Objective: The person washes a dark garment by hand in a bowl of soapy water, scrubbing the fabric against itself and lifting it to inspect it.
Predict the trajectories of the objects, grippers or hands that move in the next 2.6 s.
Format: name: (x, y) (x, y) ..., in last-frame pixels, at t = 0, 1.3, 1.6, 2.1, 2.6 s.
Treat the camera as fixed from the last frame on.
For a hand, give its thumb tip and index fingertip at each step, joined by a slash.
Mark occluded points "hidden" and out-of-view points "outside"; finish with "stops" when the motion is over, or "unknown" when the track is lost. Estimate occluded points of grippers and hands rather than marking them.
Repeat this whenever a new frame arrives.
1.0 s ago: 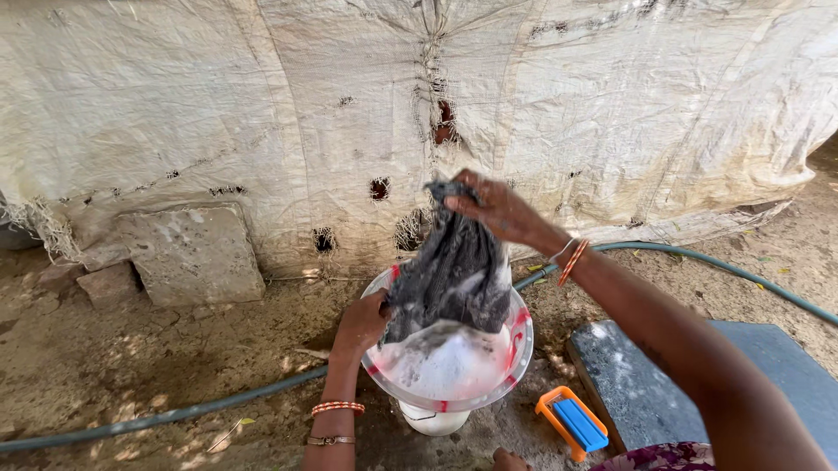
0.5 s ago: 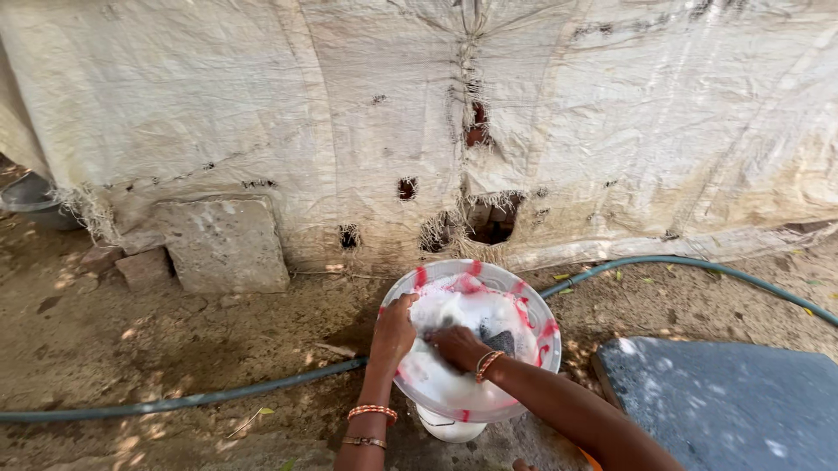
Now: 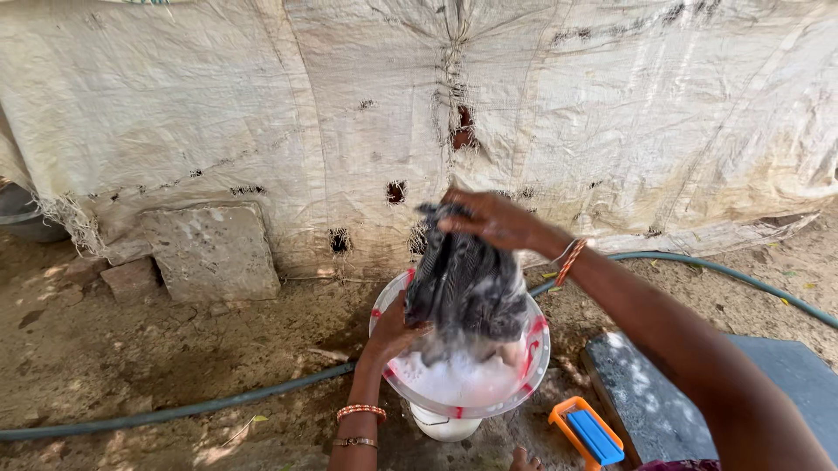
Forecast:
dark grey garment: (466, 283) (456, 305) (447, 344) (453, 299) (434, 300)
left hand: (436, 326)/(418, 288) (431, 365)/(434, 359) (419, 329)/(418, 333) (448, 206)/(437, 208) (366, 231)/(356, 231)
right hand: (443, 222)/(438, 211) (465, 368)/(464, 343) (455, 347)/(464, 336) (466, 302)/(468, 270) (505, 288)/(501, 279)

